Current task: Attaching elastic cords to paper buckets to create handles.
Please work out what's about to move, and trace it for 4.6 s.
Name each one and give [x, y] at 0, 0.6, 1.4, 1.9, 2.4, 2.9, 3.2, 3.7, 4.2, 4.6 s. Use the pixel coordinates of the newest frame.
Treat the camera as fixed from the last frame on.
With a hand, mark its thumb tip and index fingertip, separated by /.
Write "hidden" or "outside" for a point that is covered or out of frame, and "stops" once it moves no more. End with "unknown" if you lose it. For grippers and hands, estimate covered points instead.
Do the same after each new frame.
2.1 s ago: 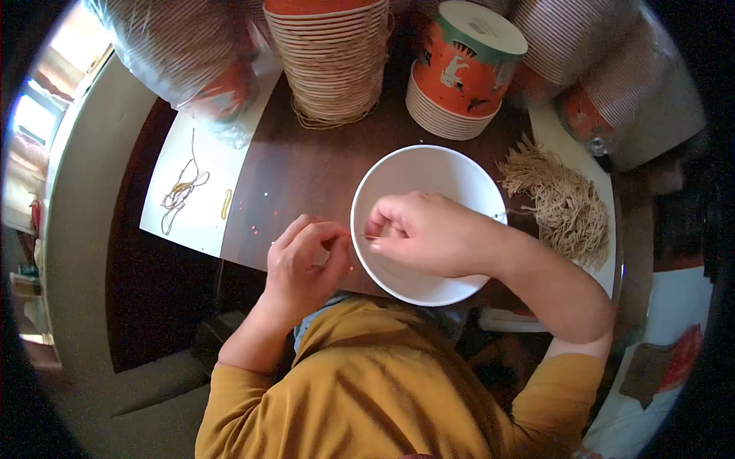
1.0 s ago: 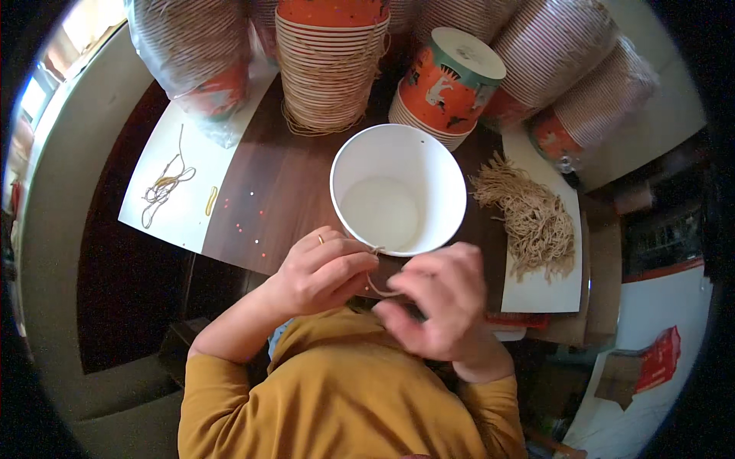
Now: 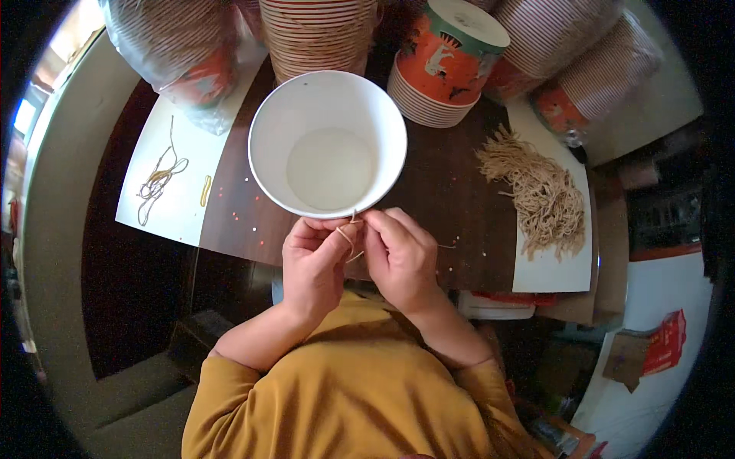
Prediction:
orange paper bucket with white interior: [327, 147] [326, 148] [297, 147] [290, 149] [292, 149] [291, 151] [301, 147] [302, 145] [302, 143] [306, 137]
tan elastic cord: [351, 243] [335, 236] [316, 229] [320, 229] [324, 230] [327, 232] [320, 231] [324, 228] [326, 232] [332, 227]
left hand: [346, 225]/[338, 222] [320, 224]/[312, 219] [312, 223]/[303, 220] [309, 228]/[307, 221] [319, 235]/[309, 220] [318, 232]/[314, 226] [313, 238]/[309, 233] [318, 234]/[311, 229] [312, 237]/[302, 216] [329, 230]/[317, 206]
right hand: [368, 226]/[366, 209] [344, 223]/[339, 218] [326, 218]/[315, 213] [330, 214]/[315, 209] [331, 216]/[317, 215] [331, 217]/[324, 220] [323, 223]/[323, 226] [330, 214]/[321, 218] [330, 206]/[318, 207] [338, 204]/[325, 208]

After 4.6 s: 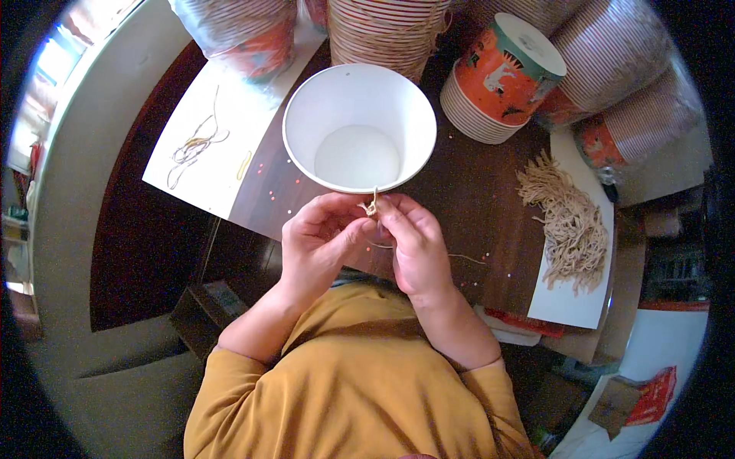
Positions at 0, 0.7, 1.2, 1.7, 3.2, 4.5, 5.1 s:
orange paper bucket with white interior: [359, 130] [359, 131] [360, 131] [364, 136] [395, 163] [432, 146] [432, 146]
tan elastic cord: [371, 223] [374, 220] [374, 222] [382, 213] [403, 239] [422, 186] [392, 216]
left hand: [368, 226]/[359, 199] [364, 214]/[364, 205] [363, 211]/[363, 205] [359, 212]/[356, 208] [341, 271]/[361, 241] [415, 187]/[403, 209] [372, 230]/[382, 227]
right hand: [381, 202]/[367, 203] [385, 202]/[371, 206] [383, 203]/[381, 208] [396, 201]/[395, 203] [466, 211]/[463, 203] [395, 216]/[395, 129] [411, 215]/[414, 210]

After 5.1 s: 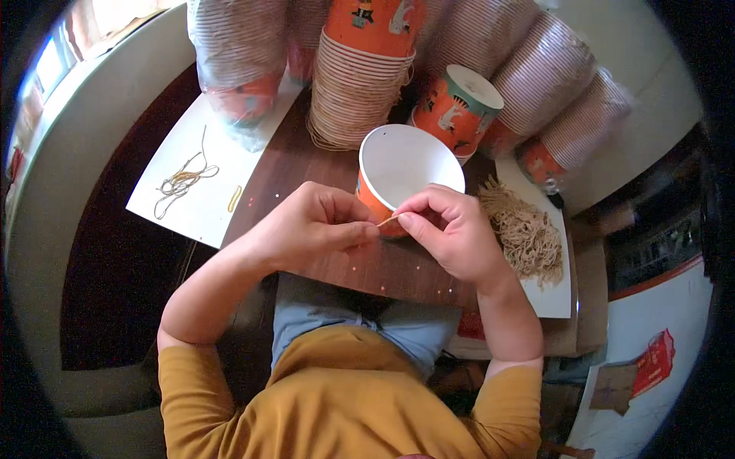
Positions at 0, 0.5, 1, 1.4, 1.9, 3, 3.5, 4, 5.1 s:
orange paper bucket with white interior: [408, 178] [408, 178] [414, 197] [424, 206] [423, 210] [441, 211] [436, 230] [453, 217] [371, 167]
tan elastic cord: [387, 221] [398, 184] [453, 221] [478, 225] [394, 169] [412, 218] [398, 196] [404, 209] [369, 219]
left hand: [374, 232]/[378, 232] [384, 189]/[382, 186] [377, 163]/[374, 141] [372, 166]/[377, 160] [370, 173]/[381, 165] [387, 197]/[392, 206] [392, 231]/[394, 229] [404, 227]/[404, 222] [369, 230]/[366, 226]
right hand: [401, 219]/[402, 217] [409, 182]/[410, 178] [405, 157]/[407, 159] [412, 171]/[416, 174] [407, 169]/[409, 175] [434, 273]/[434, 226] [418, 176]/[426, 159] [422, 230]/[423, 222] [389, 233]/[392, 220]

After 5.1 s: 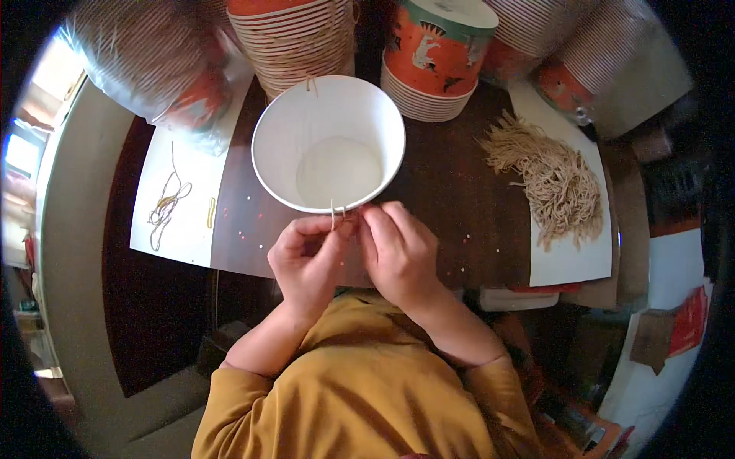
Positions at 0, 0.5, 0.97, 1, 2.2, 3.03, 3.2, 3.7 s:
orange paper bucket with white interior: [328, 146] [300, 148] [311, 145] [312, 145] [308, 138] [334, 169] [321, 170] [258, 115]
tan elastic cord: [335, 213] [309, 212] [321, 209] [321, 208] [301, 203] [292, 234] [269, 233] [343, 174]
left hand: [339, 226]/[334, 223] [316, 226]/[310, 222] [318, 232]/[314, 221] [321, 234]/[315, 220] [306, 229]/[304, 224] [248, 244]/[258, 253] [237, 248]/[251, 256] [168, 181]/[200, 120]
right hand: [364, 225]/[364, 210] [337, 216]/[321, 210] [335, 219]/[318, 216] [335, 217]/[318, 214] [347, 211]/[345, 199] [348, 250]/[336, 237] [357, 217]/[347, 174] [356, 137]/[298, 89]

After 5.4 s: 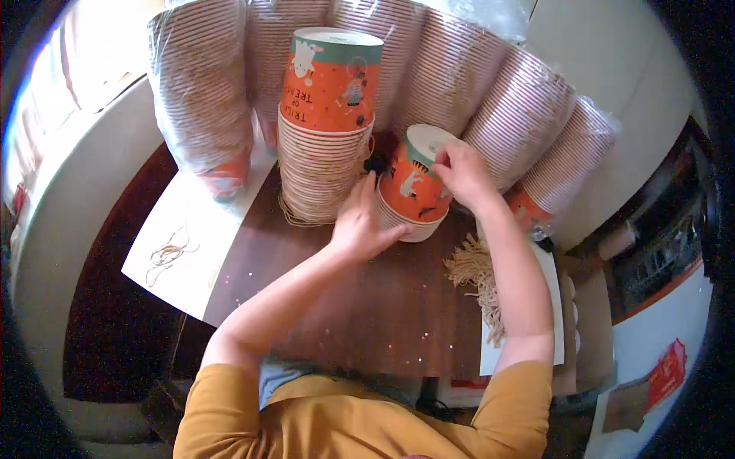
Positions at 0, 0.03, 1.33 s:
orange paper bucket with white interior: [418, 176] [417, 174] [406, 260]
left hand: [399, 224]/[362, 170] [409, 222]/[367, 168] [394, 303]/[377, 243]
right hand: [433, 169]/[440, 162] [433, 167]/[440, 161] [435, 318]/[436, 308]

